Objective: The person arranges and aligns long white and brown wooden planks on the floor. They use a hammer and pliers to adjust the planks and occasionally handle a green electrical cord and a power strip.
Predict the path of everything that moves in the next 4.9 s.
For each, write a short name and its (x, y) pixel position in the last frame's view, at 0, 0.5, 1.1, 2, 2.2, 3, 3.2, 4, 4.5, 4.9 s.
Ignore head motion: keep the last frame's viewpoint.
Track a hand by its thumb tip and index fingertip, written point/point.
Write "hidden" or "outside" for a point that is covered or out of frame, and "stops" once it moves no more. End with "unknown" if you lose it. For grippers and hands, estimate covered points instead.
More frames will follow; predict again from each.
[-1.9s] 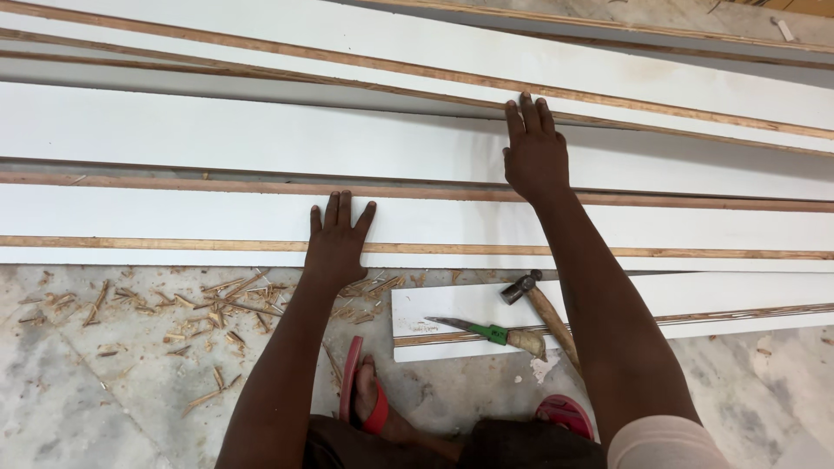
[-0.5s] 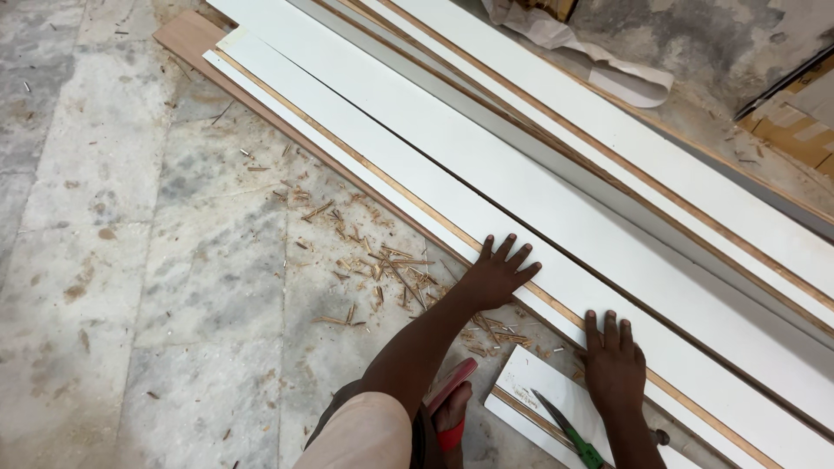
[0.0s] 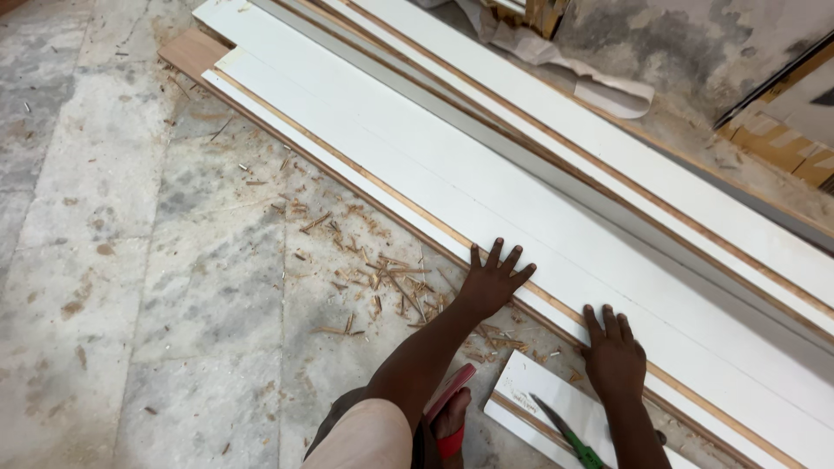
white plank with light wooden groove: (556, 281) (552, 279) (546, 275) (541, 275) (544, 274) (552, 276) (568, 290) (597, 319) stops
white plank with darker wooden groove: (665, 193) (665, 193) (633, 168) (612, 188) (616, 188) (635, 191) (650, 194) (611, 202) (626, 300) (598, 366)
left hand: (516, 293)/(534, 265) (517, 298)/(534, 265) (517, 297)/(520, 271) (515, 302)/(515, 278) (511, 291)/(516, 276) (516, 289)/(521, 275) (522, 305)/(526, 280) (550, 164)/(549, 180) (571, 238)/(559, 243) (529, 325)/(524, 322)
right hand: (577, 350)/(588, 311) (653, 248)/(699, 208) (683, 231)/(687, 233) (660, 266)/(673, 255) (665, 261)/(675, 253) (664, 265)/(687, 253) (666, 273)/(699, 237) (683, 281)/(689, 252) (692, 394)/(706, 370) outside/(683, 443)

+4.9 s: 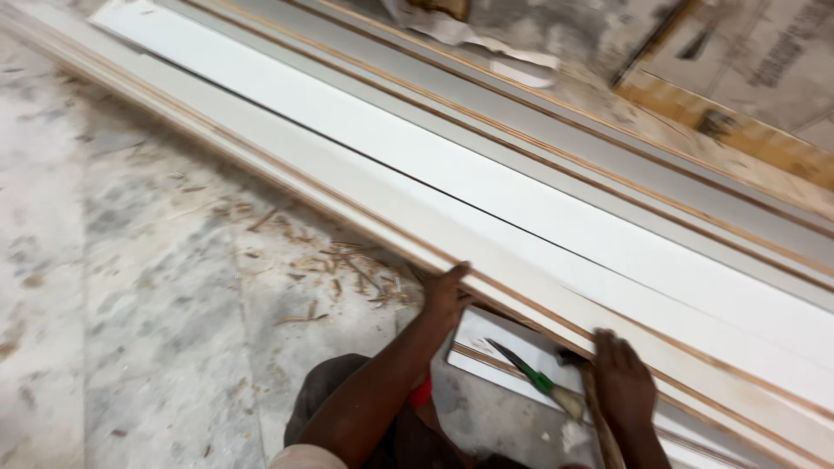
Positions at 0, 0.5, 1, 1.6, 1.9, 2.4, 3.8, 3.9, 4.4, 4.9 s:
white plank with light wooden groove: (521, 250) (521, 250) (530, 254) (528, 251) (528, 248) (523, 270) (507, 267) stops
white plank with darker wooden groove: (528, 287) (539, 313) (495, 303) stops
plain white plank: (545, 212) (545, 212) (545, 212) (545, 212) (545, 212) (545, 212) (545, 212) (545, 212) (524, 178) (541, 158)
left hand: (468, 265)/(464, 267) (458, 300)/(461, 302) (492, 226)/(484, 202) (481, 223)/(476, 207) (479, 217)/(471, 212) (482, 242)/(467, 236) (477, 213)/(494, 173) (476, 211)/(493, 173) (488, 201)/(504, 174) (495, 164)/(493, 156)
right hand: (597, 364)/(602, 334) (583, 366)/(583, 345) (600, 275)/(600, 257) (600, 276)/(596, 260) (595, 264)/(596, 253) (588, 284)/(593, 289) (590, 210)/(612, 197) (566, 221)/(583, 210) (547, 229)/(543, 207) (569, 192)/(579, 184)

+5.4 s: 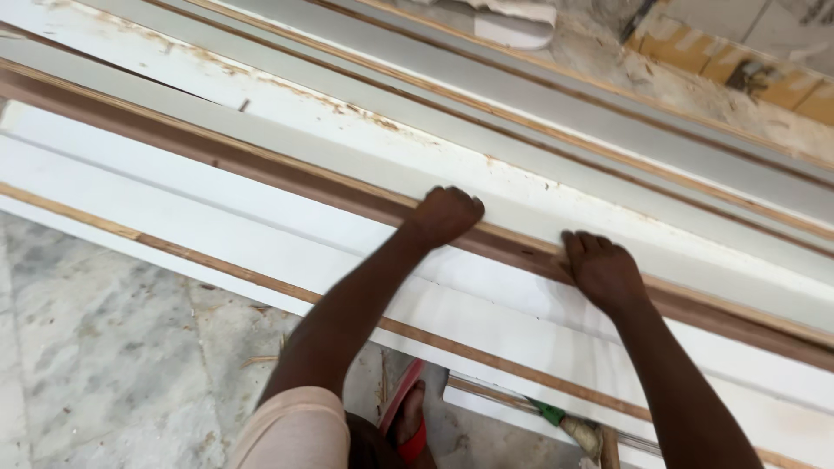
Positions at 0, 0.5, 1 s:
plain white plank: (524, 227) (526, 239) (524, 201)
left hand: (465, 214)/(465, 211) (464, 227)/(475, 210) (457, 193)/(457, 185)
right hand: (561, 261)/(571, 235) (575, 269)/(574, 249) (570, 234)/(573, 212)

